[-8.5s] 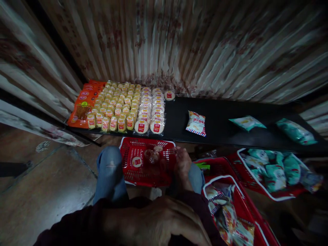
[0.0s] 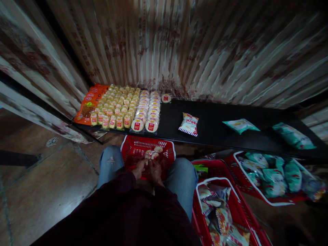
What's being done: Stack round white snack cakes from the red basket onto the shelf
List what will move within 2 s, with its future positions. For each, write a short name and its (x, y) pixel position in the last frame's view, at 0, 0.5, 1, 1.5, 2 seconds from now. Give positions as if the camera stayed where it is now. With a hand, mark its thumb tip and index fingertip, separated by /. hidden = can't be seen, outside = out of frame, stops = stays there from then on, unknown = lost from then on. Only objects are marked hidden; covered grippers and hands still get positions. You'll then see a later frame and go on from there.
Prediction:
round white snack cake with red label: (151, 155) (151, 155) (153, 156) (158, 154) (167, 148)

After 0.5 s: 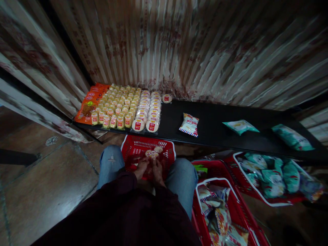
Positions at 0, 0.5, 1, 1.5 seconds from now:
round white snack cake with red label: (151, 155) (154, 156) (159, 154) (167, 149)
left hand: (150, 161)/(151, 159) (149, 163)/(151, 155) (153, 160)/(156, 152) (159, 157)/(163, 149)

